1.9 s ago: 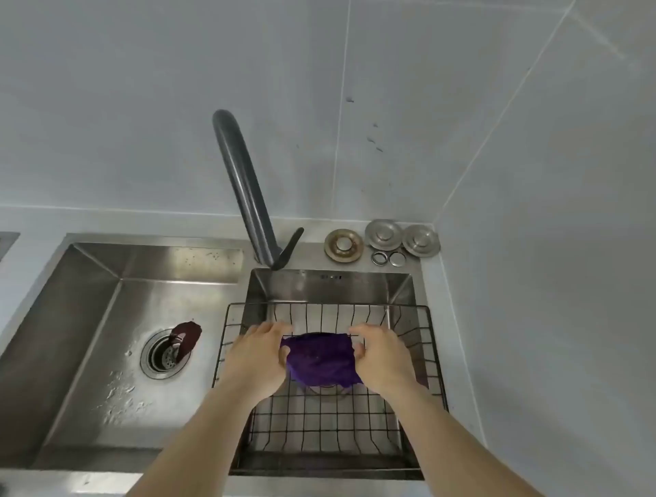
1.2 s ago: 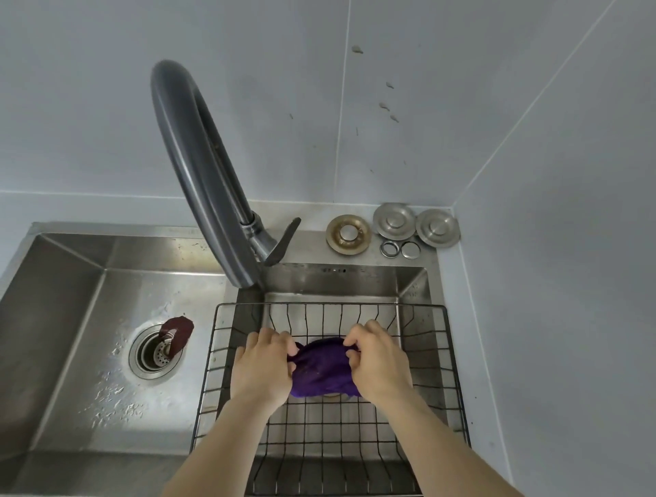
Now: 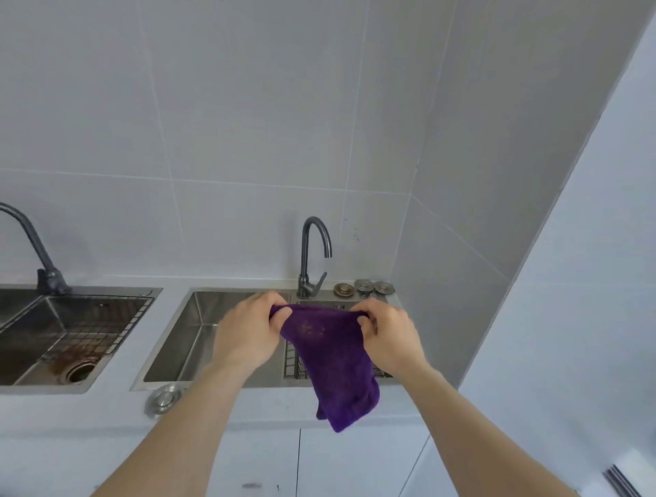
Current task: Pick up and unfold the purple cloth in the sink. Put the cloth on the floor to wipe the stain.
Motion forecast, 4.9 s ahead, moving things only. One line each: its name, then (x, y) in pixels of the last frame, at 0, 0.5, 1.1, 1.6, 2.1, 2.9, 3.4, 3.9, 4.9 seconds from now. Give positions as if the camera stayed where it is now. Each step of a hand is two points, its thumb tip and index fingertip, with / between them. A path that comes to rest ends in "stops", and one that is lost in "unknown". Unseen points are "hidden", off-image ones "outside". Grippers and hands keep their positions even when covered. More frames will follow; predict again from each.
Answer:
purple cloth: (333, 359) (378, 384) outside outside outside outside outside outside outside
left hand: (284, 303)/(285, 306) (323, 326)/(318, 328) (426, 469)/(418, 470) outside outside outside outside outside outside
right hand: (366, 319)/(351, 312) (416, 348)/(399, 339) (520, 491)/(499, 483) outside outside outside outside outside outside

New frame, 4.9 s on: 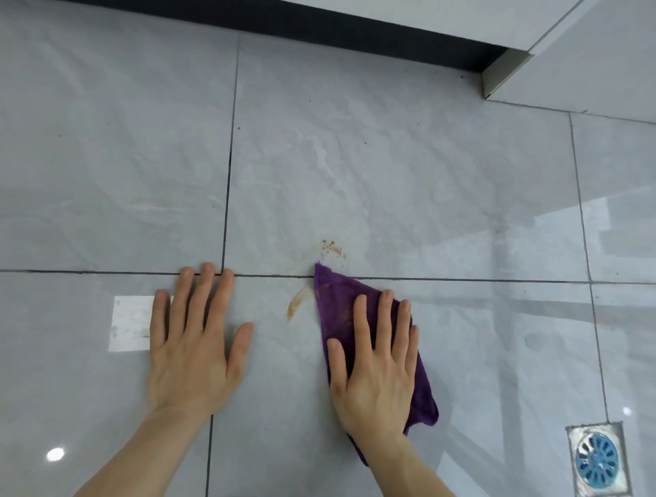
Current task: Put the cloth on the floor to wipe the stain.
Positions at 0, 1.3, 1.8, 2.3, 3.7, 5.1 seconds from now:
purple cloth: (364, 343) (369, 302) (331, 231) (325, 380) (275, 372) (337, 334)
left hand: (241, 324)/(217, 274) (239, 322)/(218, 273) (238, 325)/(217, 276) (250, 337)/(232, 290) (236, 318)/(218, 272) (241, 322)/(221, 272)
right hand: (337, 340)/(365, 299) (349, 309)/(356, 272) (308, 244)/(313, 211) (304, 408)/(294, 369) (249, 398)/(260, 353) (352, 351)/(348, 342)

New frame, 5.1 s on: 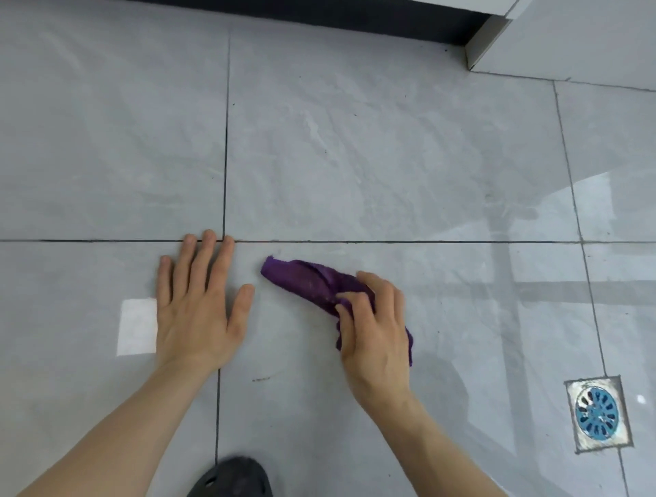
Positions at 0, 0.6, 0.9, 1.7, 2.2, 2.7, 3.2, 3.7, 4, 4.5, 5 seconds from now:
purple cloth: (333, 292) (270, 370) (275, 364) (447, 250) (391, 314) (384, 356) (398, 357) (348, 345) (323, 224) (315, 306) (320, 314)
left hand: (241, 285)/(220, 240) (225, 277)/(218, 238) (228, 281)/(216, 241) (240, 283)/(217, 240) (242, 285)/(217, 239) (243, 285)/(217, 239) (244, 284)/(218, 238) (244, 283)/(217, 238) (242, 283)/(217, 238) (240, 285)/(220, 242) (308, 338)/(315, 284)
right hand: (348, 306)/(344, 301) (221, 416)/(224, 361) (240, 390)/(231, 347) (433, 263)/(442, 234) (362, 318)/(380, 290) (389, 328)/(392, 333) (402, 367)/(404, 348) (314, 343)/(318, 306) (292, 218)/(299, 189) (284, 318)/(290, 274) (337, 346)/(346, 298)

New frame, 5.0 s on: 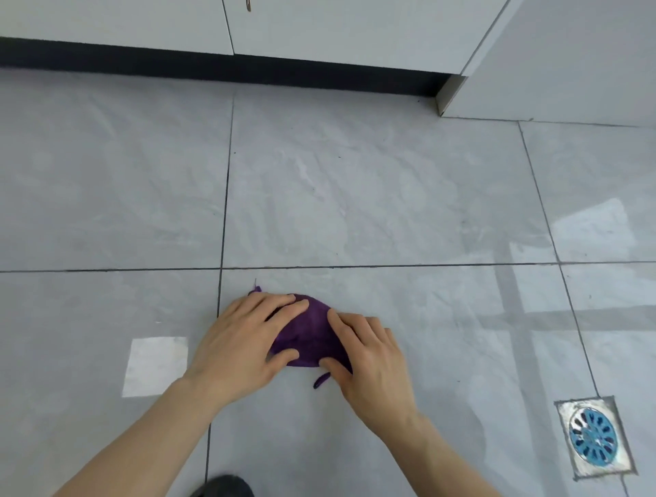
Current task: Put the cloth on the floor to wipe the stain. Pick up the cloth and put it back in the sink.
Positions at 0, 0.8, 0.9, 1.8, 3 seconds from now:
purple cloth: (308, 333) outside hidden hidden hidden
left hand: (296, 356)/(303, 305) outside/(395, 422) unknown
right hand: (324, 364)/(332, 318) outside/(526, 459) unknown

